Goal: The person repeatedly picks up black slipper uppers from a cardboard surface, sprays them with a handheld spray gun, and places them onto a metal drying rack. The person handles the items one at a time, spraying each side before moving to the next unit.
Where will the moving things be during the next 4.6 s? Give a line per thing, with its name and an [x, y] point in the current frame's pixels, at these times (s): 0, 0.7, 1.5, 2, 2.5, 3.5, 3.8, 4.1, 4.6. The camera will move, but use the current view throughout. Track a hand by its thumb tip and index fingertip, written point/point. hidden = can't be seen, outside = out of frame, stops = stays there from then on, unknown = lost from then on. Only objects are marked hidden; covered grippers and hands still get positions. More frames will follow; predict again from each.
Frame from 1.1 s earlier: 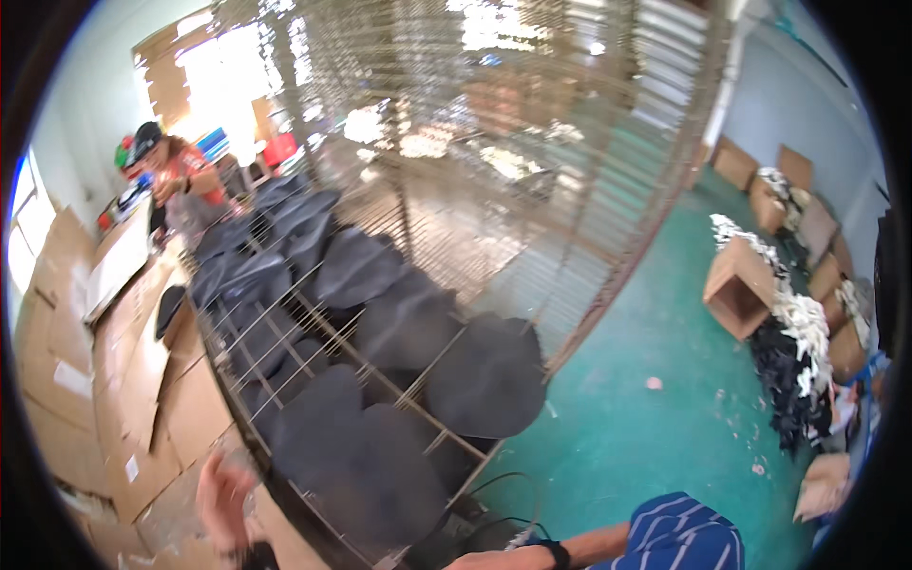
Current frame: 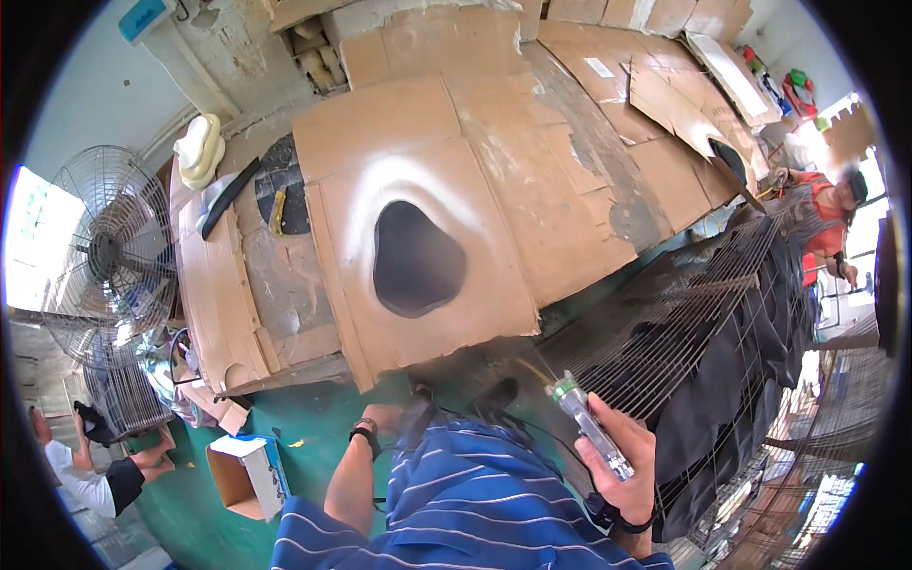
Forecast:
metal spray gun: [589, 425] [582, 430] [576, 459] [577, 468] [572, 473] [583, 471] [587, 467] [597, 482] [573, 478]
black slipper upper: [416, 261] [416, 261] [416, 261] [436, 265] [439, 268] [443, 258] [459, 234] [495, 209] [486, 215]
left hand: [398, 410]/[397, 412] [402, 395]/[406, 401] [398, 325]/[391, 323] [384, 280]/[381, 273] [376, 232]/[373, 229] [386, 157]/[387, 157] [392, 142]/[393, 141] [390, 149]/[392, 146] [386, 164]/[393, 156]
right hand: [579, 445]/[592, 396] [574, 449]/[584, 404] [568, 476]/[582, 431] [564, 487]/[587, 444] [563, 495]/[589, 451] [572, 491]/[600, 453] [574, 489]/[603, 450] [578, 497]/[608, 467] [557, 495]/[582, 461]

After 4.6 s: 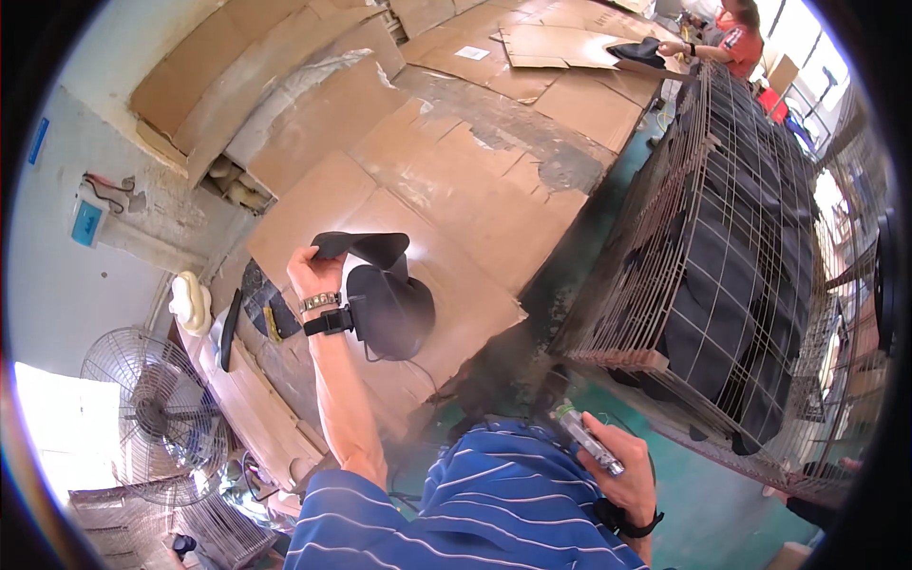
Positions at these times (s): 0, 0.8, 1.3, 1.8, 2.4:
metal spray gun: [586, 437] [413, 307] [447, 301] [534, 390] [807, 516]
black slipper upper: [365, 251] [306, 289] [197, 325] [361, 327] [605, 304]
left hand: [311, 248]/[315, 239] [327, 283]/[325, 280] [245, 355]/[241, 327] [341, 340]/[344, 328] [489, 303]/[496, 269]
right hand: [579, 460]/[585, 417] [408, 311]/[412, 301] [442, 318]/[453, 293] [534, 407]/[550, 358] unknown

